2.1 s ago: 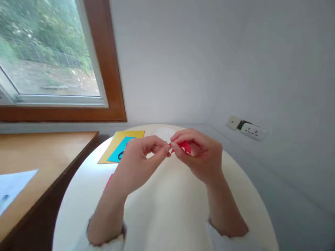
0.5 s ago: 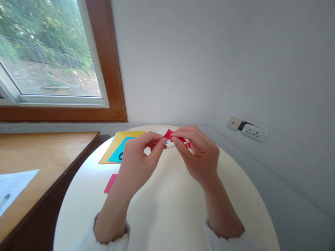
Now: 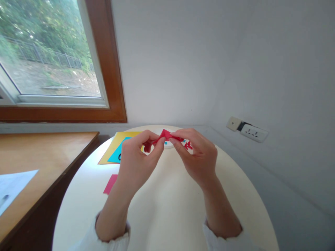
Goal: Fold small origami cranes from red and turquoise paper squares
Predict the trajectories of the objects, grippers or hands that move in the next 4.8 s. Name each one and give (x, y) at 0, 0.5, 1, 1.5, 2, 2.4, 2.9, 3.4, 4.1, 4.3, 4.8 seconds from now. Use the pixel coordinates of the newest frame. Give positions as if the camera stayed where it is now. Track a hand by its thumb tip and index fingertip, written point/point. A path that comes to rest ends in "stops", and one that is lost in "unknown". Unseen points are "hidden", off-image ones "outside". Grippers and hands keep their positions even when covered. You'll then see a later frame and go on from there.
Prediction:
red origami crane: (166, 136) (165, 142) (163, 141) (158, 142) (158, 142) (158, 143) (158, 144) (158, 143) stops
left hand: (162, 139)/(160, 148) (171, 138)/(167, 139) (170, 142)/(169, 143) (169, 140)/(166, 141) (168, 138)/(163, 141) (167, 139)/(163, 142) (167, 139)/(162, 142) (167, 139)/(161, 143) (166, 136)/(158, 136) (166, 136)/(158, 137) (168, 137)/(160, 138)
right hand: (172, 138)/(167, 138) (172, 137)/(168, 137) (176, 139)/(172, 141) (170, 142)/(166, 142) (169, 140)/(171, 142) (170, 141)/(172, 143) (171, 141)/(173, 144) (170, 141)/(174, 143) (172, 137)/(176, 135) (177, 134)/(178, 133) (172, 137)/(174, 132)

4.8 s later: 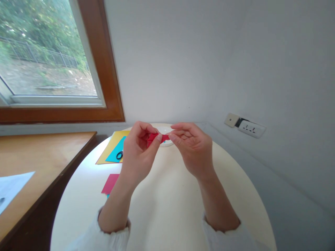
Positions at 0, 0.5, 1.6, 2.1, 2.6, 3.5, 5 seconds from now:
red origami crane: (155, 138) (154, 138) (163, 132) (164, 131) (165, 131) (171, 137) (173, 138)
left hand: (165, 135)/(156, 136) (165, 134)/(157, 134) (161, 134)/(160, 138) (165, 136)/(158, 134) (164, 135)/(160, 135) (169, 139)/(160, 136) (166, 137)/(168, 137)
right hand: (169, 134)/(170, 129) (166, 136)/(171, 123) (171, 132)/(171, 127) (166, 133)/(165, 134) (167, 135)/(163, 135) (170, 130)/(168, 133) (172, 135)/(172, 137)

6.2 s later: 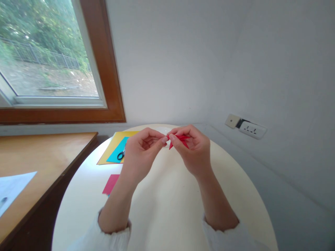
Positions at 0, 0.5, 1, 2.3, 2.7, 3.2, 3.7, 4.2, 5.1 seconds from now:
red origami crane: (179, 140) (178, 142) (179, 141) (177, 142) (177, 144) (177, 144) (177, 144) (177, 143) (167, 136)
left hand: (171, 138)/(165, 141) (167, 137)/(160, 140) (163, 137)/(157, 138) (154, 136)/(152, 138) (164, 139)/(161, 155) (160, 138)/(159, 154) (161, 139)/(160, 156) (165, 138)/(163, 156) (159, 136)/(161, 148)
right hand: (170, 135)/(174, 139) (169, 137)/(172, 140) (171, 138)/(168, 141) (170, 138)/(168, 143) (167, 140)/(166, 146) (168, 140)/(166, 146) (166, 141)/(166, 148) (167, 140)/(167, 146) (169, 135)/(167, 136)

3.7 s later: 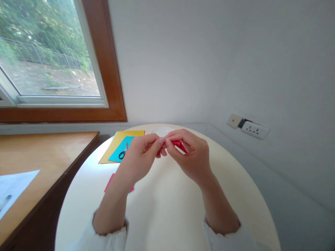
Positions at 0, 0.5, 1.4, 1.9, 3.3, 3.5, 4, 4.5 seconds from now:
red origami crane: (178, 144) (179, 143) (169, 135) (165, 134) (165, 134) (162, 138) (157, 138) (155, 136)
left hand: (163, 139)/(161, 156) (166, 138)/(165, 156) (160, 136)/(162, 148) (163, 136)/(164, 145) (168, 141)/(160, 123) (168, 139)/(167, 136) (162, 136)/(161, 138) (160, 134)/(161, 133)
right hand: (168, 141)/(167, 147) (169, 140)/(169, 146) (170, 135)/(168, 136) (168, 136)/(165, 139) (173, 132)/(169, 137) (170, 134)/(166, 140) (166, 140)/(168, 140) (166, 137)/(167, 139)

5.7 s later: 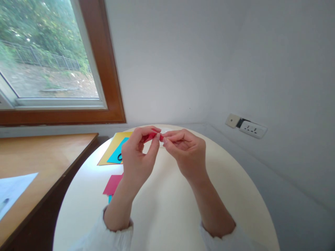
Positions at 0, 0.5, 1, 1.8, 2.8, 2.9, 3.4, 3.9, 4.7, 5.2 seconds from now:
red origami crane: (151, 137) (149, 135) (150, 135) (148, 134) (149, 135) (149, 135) (150, 136) (152, 137) (160, 132) (160, 130)
right hand: (162, 140)/(165, 143) (161, 136)/(165, 139) (161, 135)/(168, 136) (166, 133)/(169, 131) (160, 136)/(166, 132) (160, 137)/(166, 132) (160, 137)/(165, 134) (159, 138)/(163, 133) (165, 136)/(167, 130) (166, 136)/(165, 132)

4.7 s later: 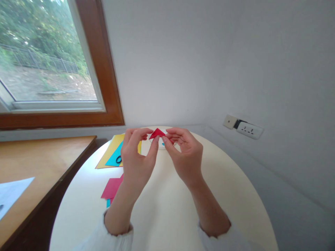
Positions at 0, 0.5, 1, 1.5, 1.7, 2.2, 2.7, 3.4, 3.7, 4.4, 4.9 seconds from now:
left hand: (156, 137)/(155, 134) (156, 136)/(157, 134) (159, 138)/(162, 139) (158, 138)/(159, 138) (158, 139)/(161, 139) (157, 138)/(156, 136) (158, 135)/(152, 133) (157, 140)/(159, 128) (160, 140)/(162, 130) (159, 138)/(160, 132) (156, 142)/(160, 132)

